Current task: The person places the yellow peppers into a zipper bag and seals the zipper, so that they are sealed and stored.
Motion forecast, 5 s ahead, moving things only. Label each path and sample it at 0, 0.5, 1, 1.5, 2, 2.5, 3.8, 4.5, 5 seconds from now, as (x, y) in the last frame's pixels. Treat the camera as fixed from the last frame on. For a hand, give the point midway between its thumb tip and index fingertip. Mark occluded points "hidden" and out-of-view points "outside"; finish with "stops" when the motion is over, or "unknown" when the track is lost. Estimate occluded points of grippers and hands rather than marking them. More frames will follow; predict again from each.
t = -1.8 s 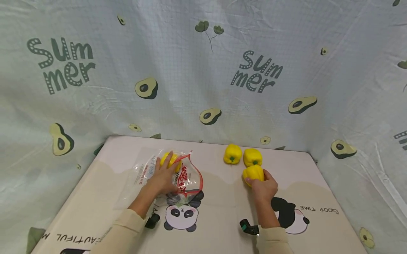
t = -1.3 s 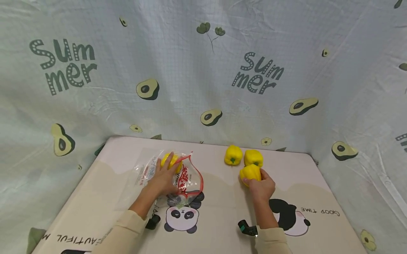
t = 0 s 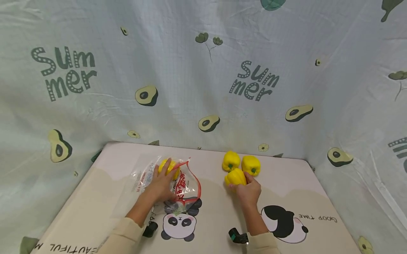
yellow bell pepper: (235, 179) (231, 178) (226, 179) (221, 180) (214, 179) (209, 179) (186, 180) (186, 176) (187, 176)
right hand: (236, 177) (231, 176) (226, 177) (219, 178) (214, 178) (207, 178) (185, 179) (185, 175) (188, 177)

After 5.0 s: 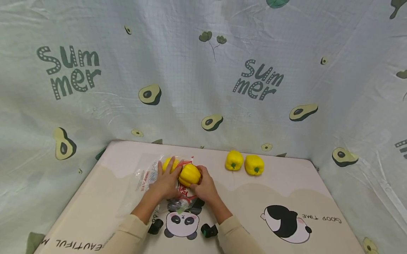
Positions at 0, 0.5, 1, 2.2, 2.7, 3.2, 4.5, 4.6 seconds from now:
yellow bell pepper: (189, 175) (188, 172) (185, 171) (179, 167) stops
yellow bell pepper: (172, 167) (172, 167) (167, 165) (161, 165) (157, 164) stops
right hand: (191, 176) (190, 173) (189, 173) (185, 176) (182, 177) (180, 177) (194, 167) (199, 164)

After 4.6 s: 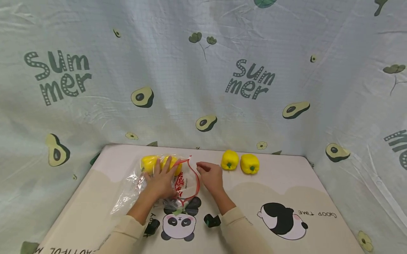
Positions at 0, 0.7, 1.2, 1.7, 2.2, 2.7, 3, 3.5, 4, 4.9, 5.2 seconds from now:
yellow bell pepper: (250, 164) (250, 164) (250, 164) (249, 162) (249, 162) (251, 161) (252, 160) (249, 157) (240, 157) (225, 165) (220, 167)
right hand: (194, 165) (227, 152) (252, 154) (248, 161) (249, 161) (251, 161) (252, 160) (249, 158) (241, 158) (227, 163) (222, 166)

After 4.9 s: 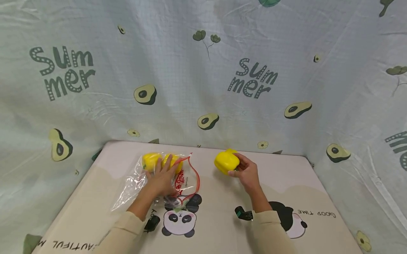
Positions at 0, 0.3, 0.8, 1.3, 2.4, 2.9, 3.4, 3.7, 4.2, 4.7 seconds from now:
yellow bell pepper: (226, 163) (221, 165) (212, 170) (207, 173) (187, 181) (184, 183) (183, 183) (181, 183) (178, 183) (175, 181)
right hand: (228, 162) (223, 164) (214, 169) (209, 171) (188, 179) (185, 180) (182, 181) (179, 178) (177, 180) (176, 182)

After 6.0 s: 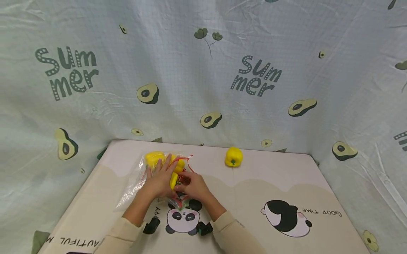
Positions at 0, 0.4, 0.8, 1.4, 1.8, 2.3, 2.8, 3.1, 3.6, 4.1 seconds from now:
yellow bell pepper: (173, 181) (170, 182) (170, 182) (153, 180) stops
right hand: (173, 180) (169, 181) (170, 182) (164, 181) (171, 177) (194, 164) (218, 154) (232, 151) (232, 152) (235, 154)

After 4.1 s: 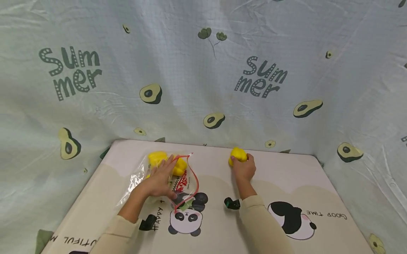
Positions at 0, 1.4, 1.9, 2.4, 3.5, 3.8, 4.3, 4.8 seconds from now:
yellow bell pepper: (238, 156) (228, 162) (222, 166) (216, 171) (200, 178) (192, 179) (183, 183) (181, 184)
right hand: (238, 155) (231, 161) (226, 164) (220, 167) (204, 174) (196, 175) (187, 180) (184, 181)

